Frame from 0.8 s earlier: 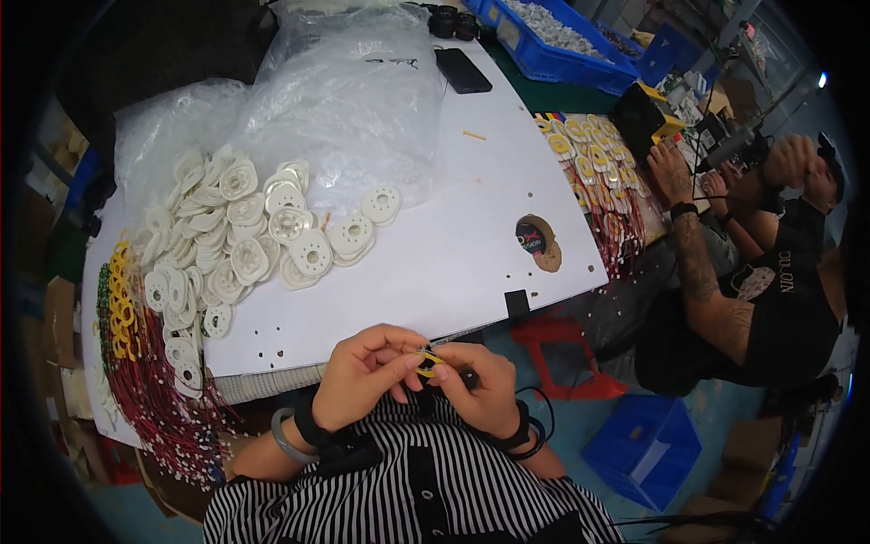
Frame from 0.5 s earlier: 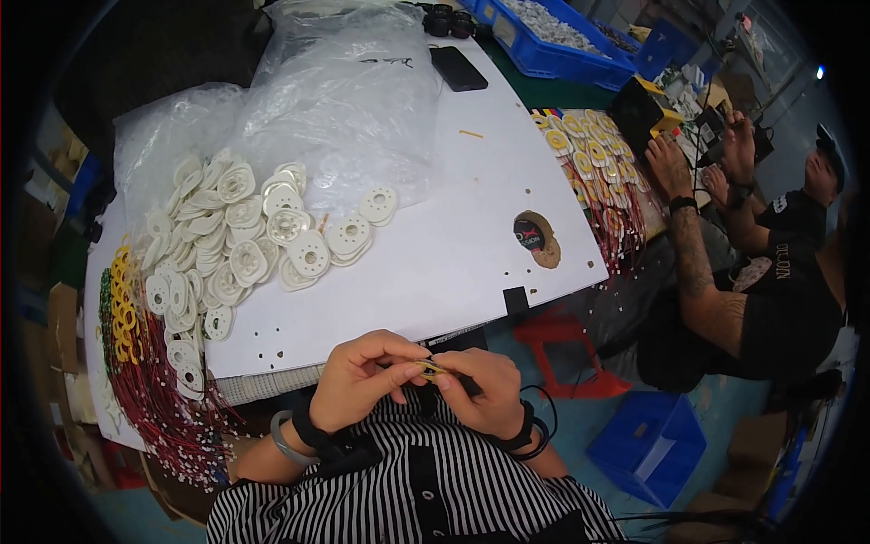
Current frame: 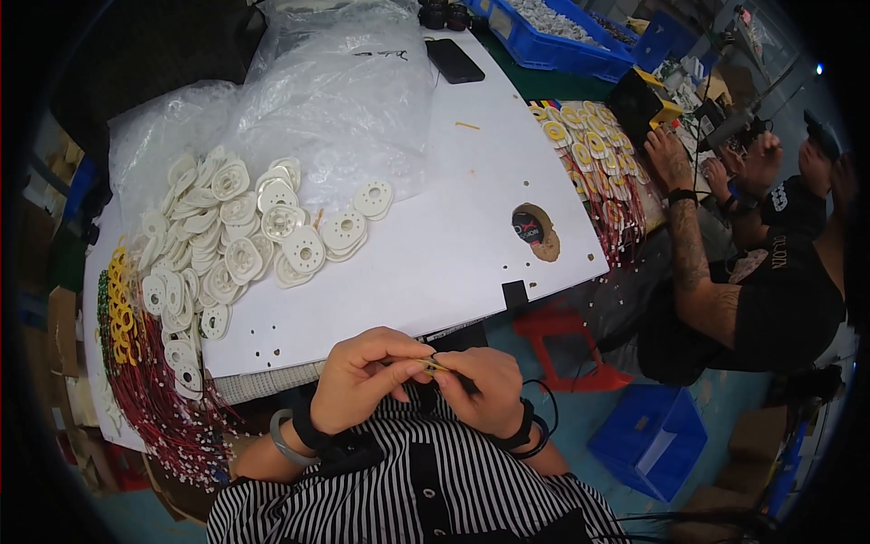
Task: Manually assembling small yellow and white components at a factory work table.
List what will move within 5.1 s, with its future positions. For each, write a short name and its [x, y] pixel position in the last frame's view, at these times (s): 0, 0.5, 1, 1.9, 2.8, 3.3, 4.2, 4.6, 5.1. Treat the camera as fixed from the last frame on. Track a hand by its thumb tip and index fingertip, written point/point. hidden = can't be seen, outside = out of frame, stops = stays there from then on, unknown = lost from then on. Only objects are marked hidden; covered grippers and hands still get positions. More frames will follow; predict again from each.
yellow ring with red wires: [432, 364] [426, 373] [428, 372] [419, 356] [459, 325] [453, 336] [458, 341] [447, 339] [608, 219]
white plastic plate: [304, 250] [304, 250] [304, 250] [298, 250] [459, 313] [454, 327] [455, 333] [452, 333] [621, 221]
left hand: [414, 366]/[427, 348] [410, 374]/[424, 356] [414, 374]/[422, 357] [301, 278]/[295, 239] [435, 315]/[451, 297] [433, 335]/[449, 311] [452, 361]/[460, 323] [443, 341]/[446, 324] [622, 217]/[611, 212]
right hand: [436, 373]/[439, 356] [435, 382]/[442, 369] [435, 380]/[441, 366] [437, 358]/[430, 341] [476, 331]/[472, 310] [468, 339]/[465, 318] [469, 345]/[478, 326] [457, 345]/[468, 327] [589, 314]/[600, 291]

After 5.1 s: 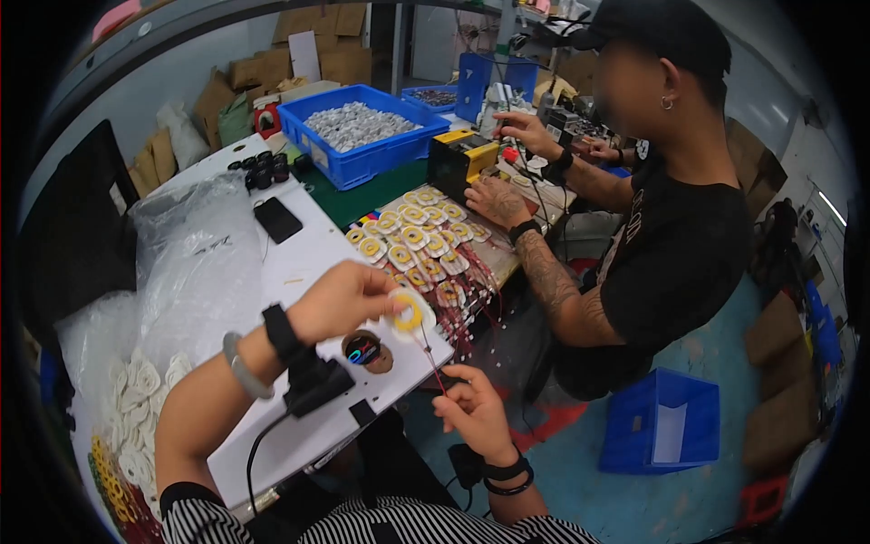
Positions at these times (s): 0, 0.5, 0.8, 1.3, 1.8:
yellow ring with red wires: [406, 314] [437, 200] [432, 204] hidden hidden
white plastic plate: [409, 314] [438, 202] [432, 206] hidden hidden
left hand: [405, 311]/[403, 308] [439, 197]/[430, 197] [432, 201]/[423, 199] [396, 201]/[391, 208] [135, 443]/[132, 432]
right hand: [437, 400]/[444, 373] [493, 368]/[488, 362] [481, 386]/[476, 381] [453, 408]/[446, 406] [364, 461]/[359, 458]

